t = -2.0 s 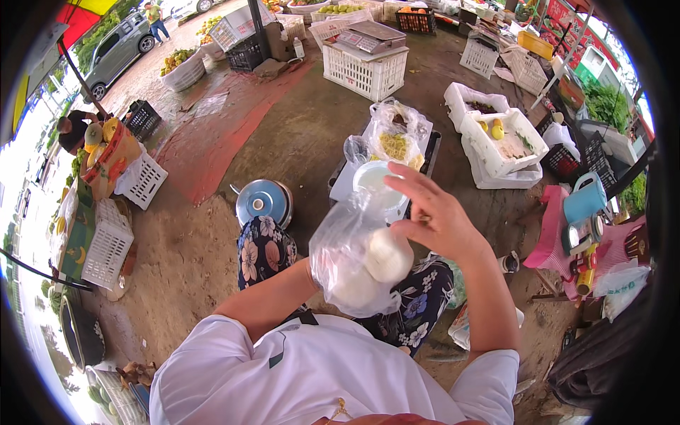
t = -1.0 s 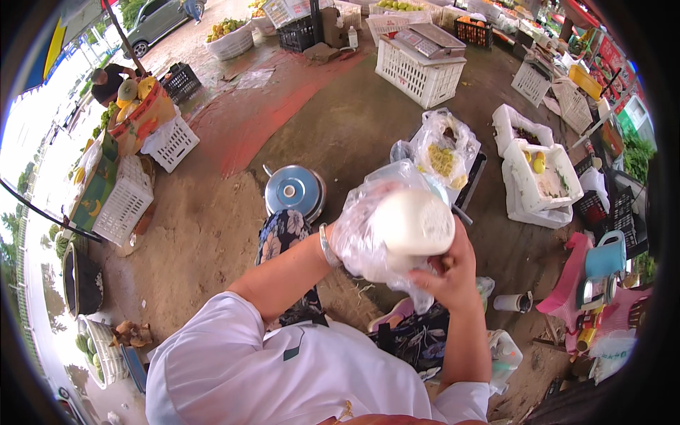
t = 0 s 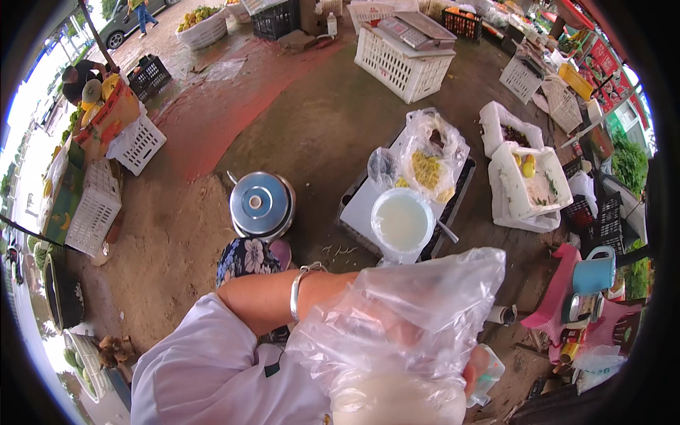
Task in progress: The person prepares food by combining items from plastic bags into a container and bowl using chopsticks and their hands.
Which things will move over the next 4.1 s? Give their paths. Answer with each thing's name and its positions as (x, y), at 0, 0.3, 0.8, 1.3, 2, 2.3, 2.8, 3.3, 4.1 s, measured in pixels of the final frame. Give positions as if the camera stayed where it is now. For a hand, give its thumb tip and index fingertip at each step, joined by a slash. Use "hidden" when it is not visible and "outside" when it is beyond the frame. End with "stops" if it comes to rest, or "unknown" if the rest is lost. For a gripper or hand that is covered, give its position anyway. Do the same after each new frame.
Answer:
white steamed buns in clear plastic bag: (395, 356) (415, 355) (422, 373) (402, 380) (394, 385) (390, 392) (402, 386) (408, 275) (327, 185)
left hand: (415, 339)/(446, 313) (381, 374)/(423, 350) (399, 375)/(431, 359) (398, 358)/(426, 354) (397, 370)/(431, 359) (395, 377)/(431, 364) (412, 355)/(430, 340) (399, 311)/(427, 248) (324, 172)/(342, 160)

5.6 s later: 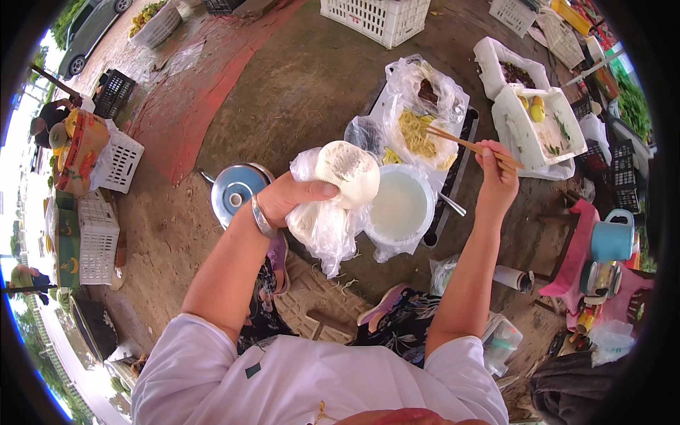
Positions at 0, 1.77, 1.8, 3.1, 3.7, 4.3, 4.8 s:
white steamed buns in clear plastic bag: (336, 197) (343, 196) (343, 196) (342, 237) (333, 249) (338, 241) (344, 245)
pair of wooden chopsticks: (473, 148) (447, 118) (446, 118) (493, 246) (512, 342) (470, 119) (490, 153)
piece of brown meat: hidden (427, 108) (427, 108) (427, 278) hidden hidden hidden
left hand: (336, 190)/(353, 167) (343, 188)/(360, 165) (342, 188)/(360, 165) (334, 245)/(370, 213) (317, 263)/(362, 225) (324, 251)/(364, 218) (330, 257)/(370, 222)
right hand: (488, 150)/(489, 144) (456, 123)/(455, 119) (454, 122)/(454, 119) (566, 212)/(573, 216) (584, 236)/(582, 247) (482, 124)/(484, 122) (506, 169)/(509, 170)

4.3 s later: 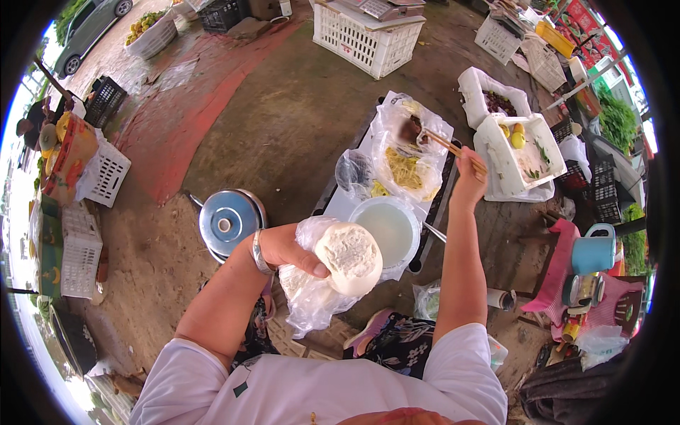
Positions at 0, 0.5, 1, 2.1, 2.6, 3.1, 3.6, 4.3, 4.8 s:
white steamed buns in clear plastic bag: (333, 269) (338, 272) (336, 272) (338, 273) (331, 265) (317, 243) (294, 197) (309, 183) (426, 162)
pair of wooden chopsticks: (454, 150) (472, 180) (479, 195) (466, 197) (484, 232) (488, 336) outside (491, 424) (579, 381)
left hand: (320, 278)/(356, 247) (326, 284)/(362, 250) (327, 283)/(361, 248) (327, 282)/(360, 247) (319, 271)/(355, 235) (304, 240)/(339, 214) (277, 174)/(315, 164) (294, 157)/(339, 135) (438, 135)/(447, 122)
right hand: (465, 155)/(467, 152) (487, 195)/(489, 196) (498, 219)/(499, 219) (481, 216)/(483, 216) (498, 254)/(497, 253) (507, 358)/(505, 356) (459, 416)/(457, 419) (521, 410)/(521, 407) (600, 368)/(601, 365)

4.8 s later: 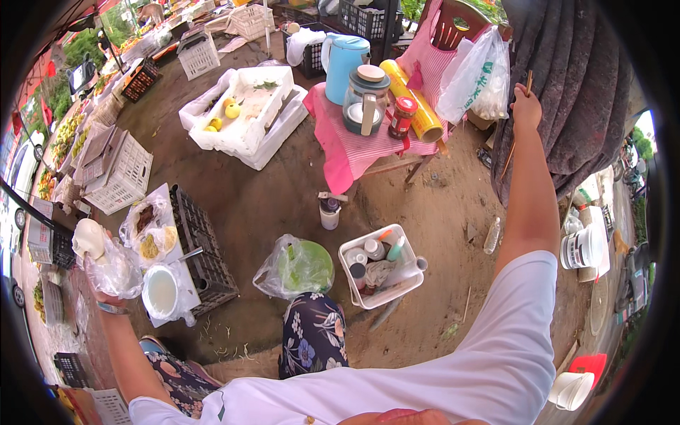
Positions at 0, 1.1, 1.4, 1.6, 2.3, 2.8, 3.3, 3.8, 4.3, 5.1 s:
white steamed buns in clear plastic bag: (105, 258) (110, 230) (111, 227) (107, 231) (105, 278) (102, 359) (109, 387) (111, 378) (106, 356) (135, 402)
pair of wooden chopsticks: (517, 127) (515, 75) (515, 64) (530, 70) (557, 137) (425, 126) (129, 299) (112, 352) (110, 357) (167, 333)
translucent handled plastic bag of food: (493, 98) (495, 91) (505, 73) (512, 62) (547, 140) (311, 114) (120, 303) (123, 351) (133, 365) (160, 358)
left hand: (86, 253)/(98, 231) (91, 223)/(103, 205) (90, 221)/(103, 201) (88, 225)/(100, 206) (88, 278)/(100, 252) (86, 361)/(86, 330) (97, 392)/(96, 358) (96, 376)/(102, 359) (89, 354)/(99, 326) (121, 395)/(130, 372)
right hand: (516, 87)/(515, 85) (512, 45)/(513, 47) (526, 26)/(523, 25) (546, 37)/(545, 35) (569, 79)/(564, 74) (395, 30)/(387, 28) (71, 255)/(81, 246) (78, 332)/(82, 328) (92, 345)/(97, 340) (144, 315)/(154, 314)

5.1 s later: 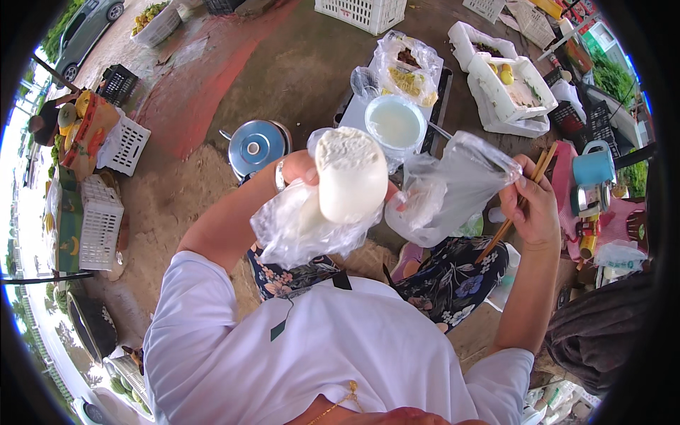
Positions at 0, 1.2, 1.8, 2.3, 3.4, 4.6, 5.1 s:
white steamed buns in clear plastic bag: (331, 197) (423, 189) (467, 200) (456, 203) (469, 220) (445, 210) (457, 223)
pair of wooden chopsticks: (521, 202) (527, 208) (480, 289) (490, 262) (472, 249) (464, 265) (462, 243)
translucent handled plastic bag of food: (446, 193) (486, 191) (490, 229) (492, 226) (480, 234) (474, 224) (468, 237)
left hand: (333, 171)/(383, 163) (425, 164)/(447, 178) (474, 187)/(474, 198) (461, 189)/(465, 203) (475, 208)/(474, 220) (453, 200)/(453, 213) (468, 214)/(463, 225)
right hand: (523, 172)/(514, 174) (520, 217)/(518, 216) (490, 268)/(492, 267) (491, 258)/(494, 252) (474, 229)/(470, 230) (467, 244)/(464, 242) (455, 239)/(457, 236)

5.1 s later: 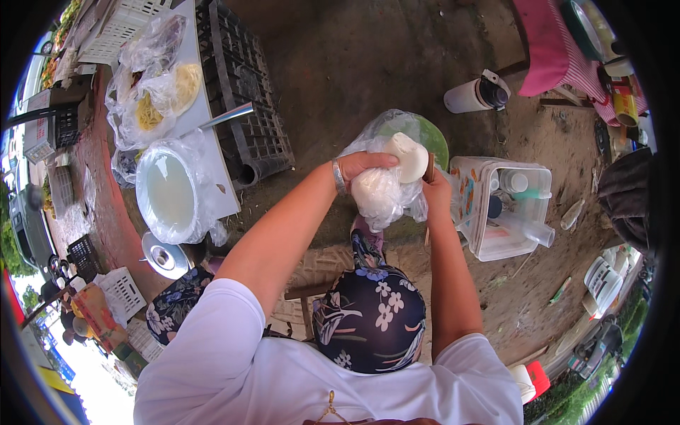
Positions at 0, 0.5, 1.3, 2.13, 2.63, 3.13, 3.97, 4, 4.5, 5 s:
white steamed buns in clear plastic bag: (391, 178) (354, 161) (373, 196) (330, 196) (314, 194) (311, 195) (336, 176) (337, 175) (329, 177) (318, 160)
pair of wooden chopsticks: (430, 172) (456, 212) (437, 199) (496, 215) (469, 216) (447, 234) (460, 207) (458, 207) (448, 224) (457, 220)
translucent handled plastic bag of food: (416, 197) (409, 178) (400, 189) (398, 184) (398, 184) (398, 184) (416, 178) (416, 178) (409, 186) (396, 189)
left hand: (397, 159)/(406, 167) (348, 142)/(372, 144) (367, 174)/(386, 179) (326, 167)/(353, 166) (301, 165)/(342, 164) (295, 165)/(345, 161) (312, 141)/(367, 138) (313, 142)/(367, 138) (309, 144)/(365, 139) (307, 145)/(341, 127)
right hand: (416, 175)/(419, 165) (447, 190)/(449, 190) (424, 179)/(425, 179) (493, 215)/(491, 207) (489, 221)/(484, 216) (457, 234)/(457, 229) (457, 214)/(459, 205) (458, 215)/(459, 206) (443, 218)/(444, 213) (456, 219)/(458, 211)

